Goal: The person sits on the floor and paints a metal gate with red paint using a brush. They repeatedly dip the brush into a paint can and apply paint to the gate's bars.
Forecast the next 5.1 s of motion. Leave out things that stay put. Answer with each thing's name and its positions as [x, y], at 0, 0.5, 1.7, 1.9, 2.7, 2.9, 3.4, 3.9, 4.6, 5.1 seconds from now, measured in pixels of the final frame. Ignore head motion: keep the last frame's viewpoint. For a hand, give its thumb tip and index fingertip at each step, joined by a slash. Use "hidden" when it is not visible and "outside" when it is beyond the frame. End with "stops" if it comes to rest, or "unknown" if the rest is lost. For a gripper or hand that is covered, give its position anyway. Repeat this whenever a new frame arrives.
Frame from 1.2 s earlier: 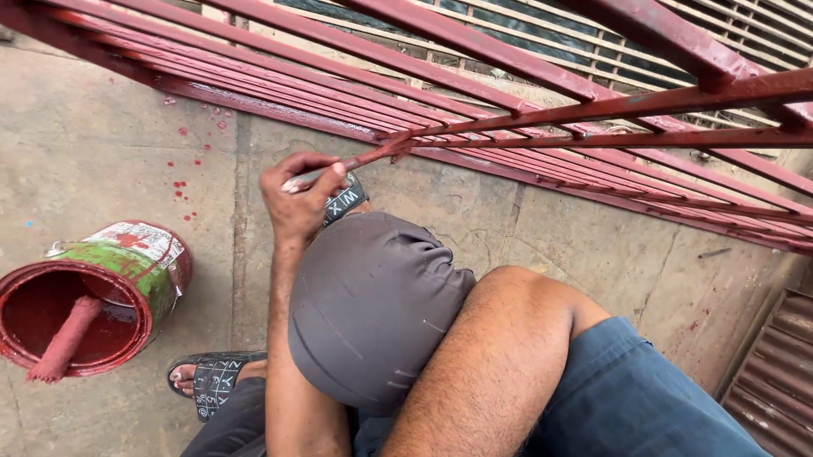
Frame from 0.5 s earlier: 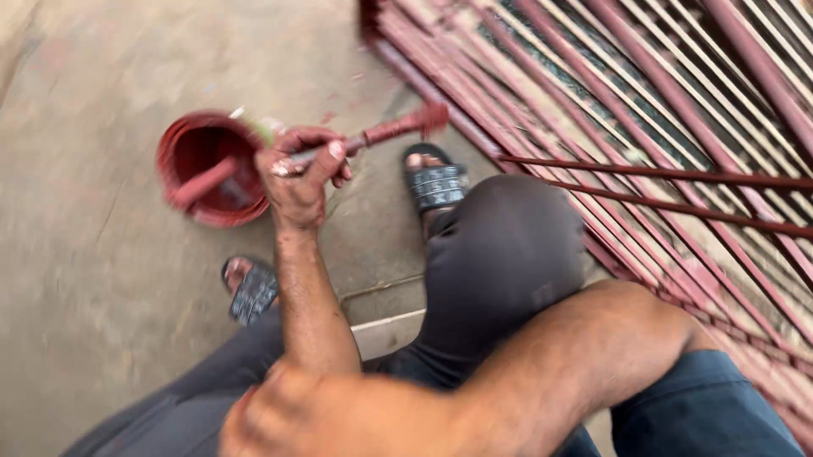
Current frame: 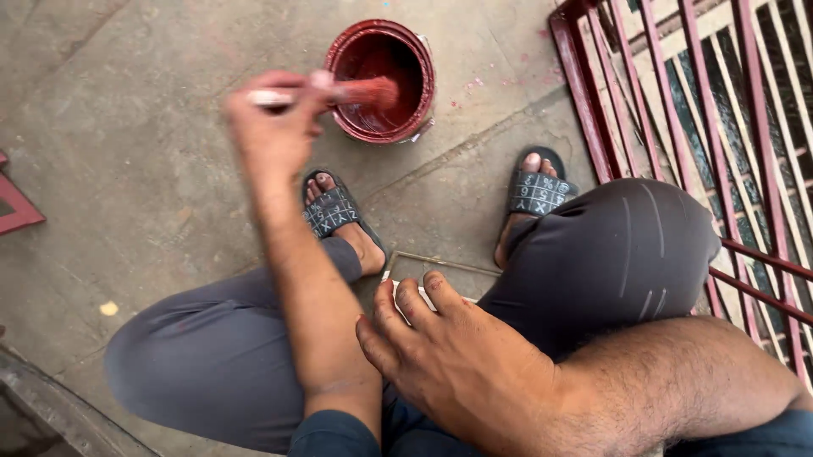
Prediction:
paint brush with red-coated bristles: [325, 94] hidden [381, 108] [377, 104] [327, 149] [319, 153] [302, 169] [279, 175] [328, 172] [238, 121]
left hand: [325, 81]/[315, 85] [390, 119]/[385, 103] [385, 114]/[390, 98] [377, 103]/[374, 93] [298, 140]/[303, 146] [284, 149]/[291, 158] [264, 166]/[279, 180] [252, 165]/[261, 180] [325, 175]/[317, 168] [162, 124]/[186, 135]
right hand: [404, 375]/[350, 312] [412, 366]/[356, 298] [402, 368]/[352, 291] [407, 371]/[347, 293] [400, 383]/[339, 332] [400, 378]/[342, 327] [398, 392]/[333, 341] [398, 402]/[337, 347] [377, 388]/[332, 333] [351, 384]/[330, 335]

